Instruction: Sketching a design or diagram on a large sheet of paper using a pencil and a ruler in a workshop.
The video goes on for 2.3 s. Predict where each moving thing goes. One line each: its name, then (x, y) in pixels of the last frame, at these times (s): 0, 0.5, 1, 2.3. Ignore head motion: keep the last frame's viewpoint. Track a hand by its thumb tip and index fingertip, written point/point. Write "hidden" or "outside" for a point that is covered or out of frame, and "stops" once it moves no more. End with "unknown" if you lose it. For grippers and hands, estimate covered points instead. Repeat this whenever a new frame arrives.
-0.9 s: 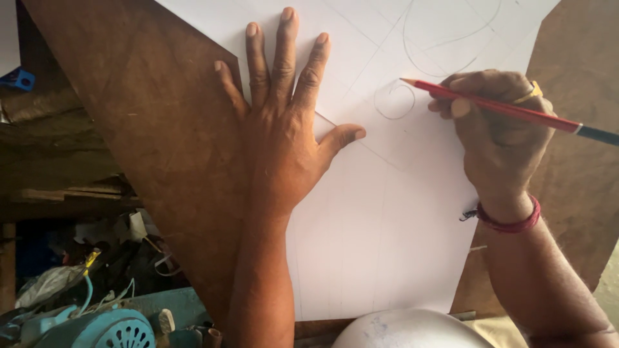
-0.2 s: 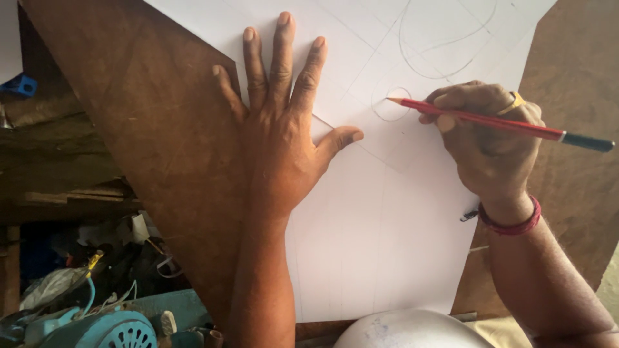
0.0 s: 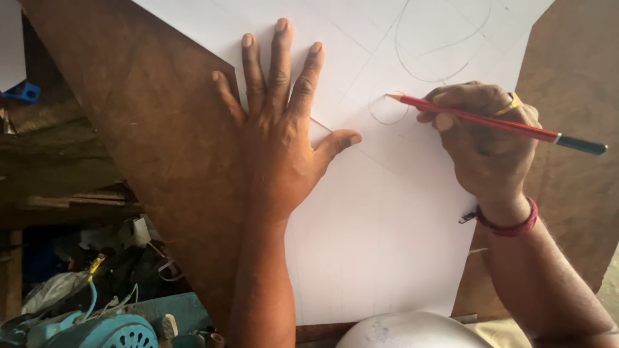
red pencil with black end: (496, 122) (498, 120) (501, 118) (556, 101)
right hand: (439, 109)/(440, 101) (446, 103)/(447, 100) (451, 98)/(453, 93) (507, 77)/(519, 66)

